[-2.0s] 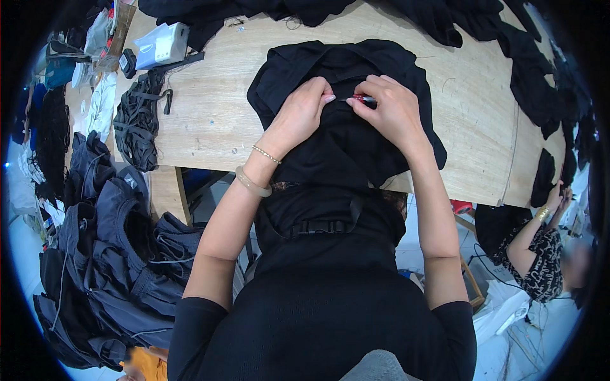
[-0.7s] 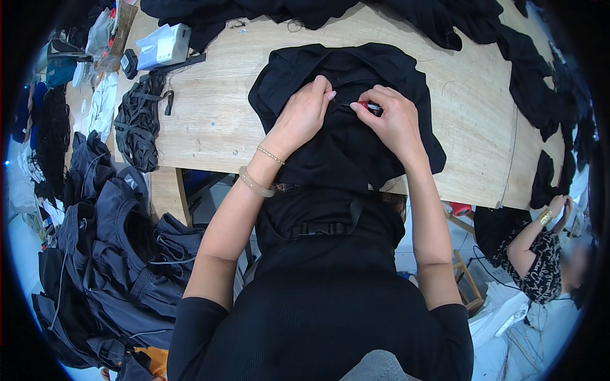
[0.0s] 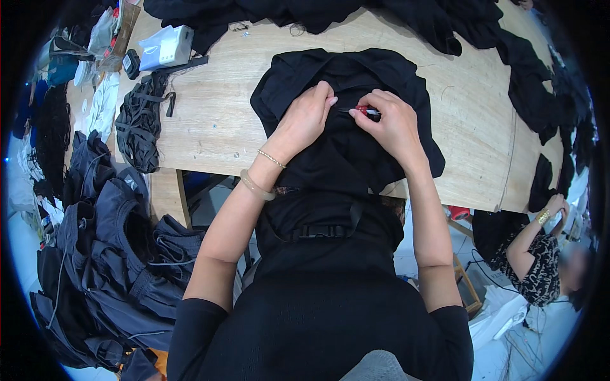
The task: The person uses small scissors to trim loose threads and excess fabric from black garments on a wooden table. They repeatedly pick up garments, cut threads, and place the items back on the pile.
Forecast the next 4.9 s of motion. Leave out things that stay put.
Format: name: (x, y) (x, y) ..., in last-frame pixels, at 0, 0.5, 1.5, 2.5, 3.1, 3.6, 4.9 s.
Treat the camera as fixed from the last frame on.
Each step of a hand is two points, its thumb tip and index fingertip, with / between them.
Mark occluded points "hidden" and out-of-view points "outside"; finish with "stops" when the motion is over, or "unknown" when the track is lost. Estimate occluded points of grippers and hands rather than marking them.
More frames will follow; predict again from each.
red-handled thread snips: (363, 111) (359, 110) (371, 92) (374, 88) (362, 94) (359, 94) (374, 85)
left hand: (334, 99)/(327, 97) (328, 93)/(325, 95) (293, 126)/(287, 120) (331, 95)/(330, 92) (332, 83)/(330, 83) (330, 83)/(330, 82) (337, 99)/(332, 94)
right hand: (355, 112)/(366, 111) (354, 110)/(364, 106) (373, 92)/(366, 95) (376, 85)/(364, 91) (356, 99)/(368, 95) (355, 99)/(366, 93) (368, 88)/(372, 86)

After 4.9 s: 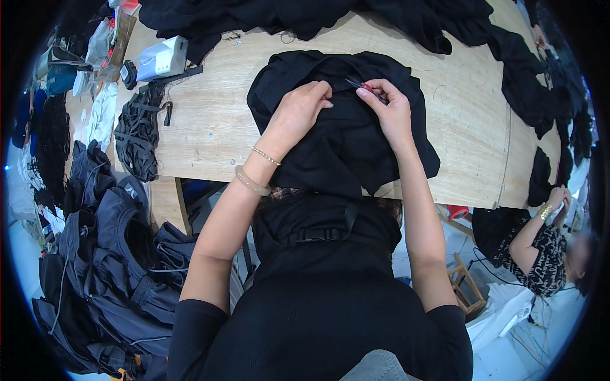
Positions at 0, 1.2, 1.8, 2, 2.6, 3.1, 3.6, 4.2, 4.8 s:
red-handled thread snips: (365, 88) (357, 97) (357, 97) (360, 101) (351, 101) (367, 83) (374, 84) (376, 84) (386, 91)
left hand: (329, 103)/(324, 98) (326, 90)/(325, 88) (325, 93)/(321, 90) (327, 101)/(322, 97) (325, 92)/(320, 89) (318, 88)/(316, 84) (341, 105)/(333, 93) (325, 90)/(320, 89) (340, 105)/(331, 95)
right hand: (359, 90)/(363, 88) (351, 102)/(359, 95) (350, 101)/(359, 97) (351, 103)/(360, 100) (346, 104)/(354, 99) (366, 87)/(367, 87) (376, 85)/(371, 86) (378, 86)/(372, 86) (387, 84)/(379, 84)

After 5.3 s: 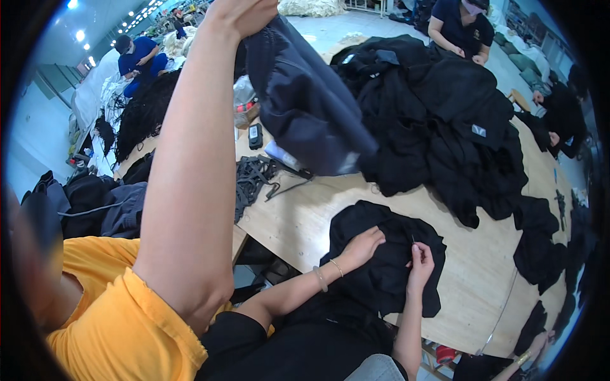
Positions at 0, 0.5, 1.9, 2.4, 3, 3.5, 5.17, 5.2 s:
red-handled thread snips: (416, 247) (409, 251) (413, 255) (413, 254) (429, 251) (422, 252) (406, 253) (409, 251)
left hand: (383, 241)/(381, 239) (381, 245)/(379, 241) (388, 236)/(381, 238) (388, 237)/(381, 238) (385, 246)/(390, 241) (401, 238)/(411, 228) (406, 238)/(415, 226) (407, 239)/(416, 225)
right hand: (414, 245)/(413, 244) (405, 251)/(411, 249) (409, 255)/(415, 253) (411, 253)/(415, 253) (422, 249)/(423, 250) (414, 256)/(426, 247) (407, 248)/(411, 240) (409, 245)/(412, 240)

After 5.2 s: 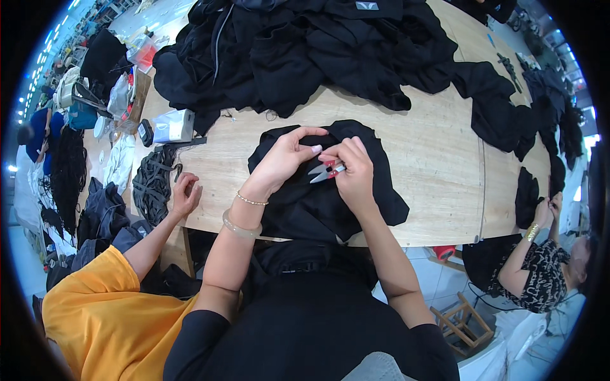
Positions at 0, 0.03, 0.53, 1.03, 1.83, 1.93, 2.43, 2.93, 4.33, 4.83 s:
black garment: (322, 189) (323, 188) (330, 185) (333, 184) stops
red-handled thread snips: (329, 170) (331, 166) (404, 144) (400, 156) (350, 157) (378, 153) (382, 153) (371, 152) (375, 141) (390, 125)
left hand: (320, 153)/(327, 135) (322, 154)/(328, 133) (321, 159)/(328, 132) (325, 150)/(327, 123) (329, 144)/(328, 127) (326, 141)/(324, 124) (327, 147)/(327, 122) (332, 149)/(330, 125) (334, 154)/(332, 122) (326, 150)/(323, 116)
right hand: (328, 163)/(327, 154) (329, 160)/(329, 153) (382, 135)/(379, 142) (368, 146)/(368, 149) (348, 150)/(353, 152) (355, 153)/(356, 155) (375, 161)/(383, 146) (364, 160)/(372, 144) (355, 150)/(359, 136) (381, 130)/(381, 132)

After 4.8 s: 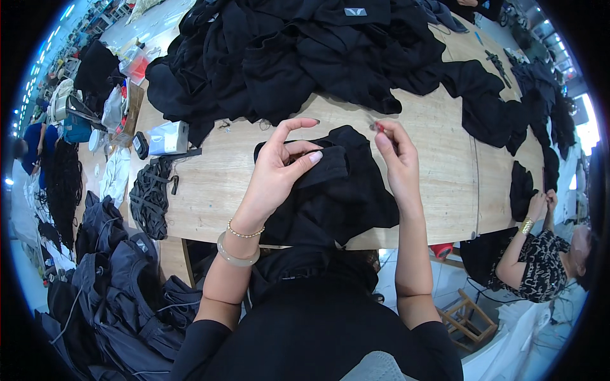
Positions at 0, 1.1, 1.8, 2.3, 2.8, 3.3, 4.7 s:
red-handled thread snips: (380, 130) (359, 151) (377, 155) (396, 171) (369, 168) (374, 163) (366, 164)
right hand: (371, 135)/(372, 136) (355, 159)/(365, 143) (353, 157)/(360, 138) (372, 166)/(377, 163) (364, 180)/(373, 154) (365, 174)/(375, 153) (360, 176)/(370, 152)

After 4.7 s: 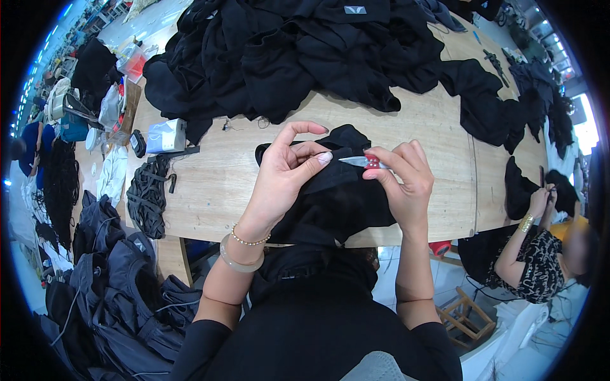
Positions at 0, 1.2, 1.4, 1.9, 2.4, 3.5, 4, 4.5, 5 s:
black garment: (333, 191) (323, 191) (326, 190) (326, 189) (327, 192) (316, 188) (325, 183) (319, 185) (318, 189)
red-handled thread snips: (368, 162) (332, 160) (382, 149) (387, 132) (358, 172) (383, 216) (322, 249) (367, 212) (362, 174)
left hand: (328, 158)/(323, 131) (312, 146)/(306, 130) (305, 143)/(300, 131) (308, 146)/(305, 136) (312, 153)/(310, 139) (294, 147)/(290, 122) (298, 141)/(294, 128) (309, 146)/(303, 135) (308, 147)/(303, 136)
right hand: (362, 174)/(371, 150) (338, 158)/(345, 158) (358, 145)/(355, 151) (376, 140)/(366, 141) (350, 185)/(360, 161) (322, 201)/(320, 174) (310, 232)/(297, 217) (327, 204)/(329, 203) (347, 180)/(348, 175)

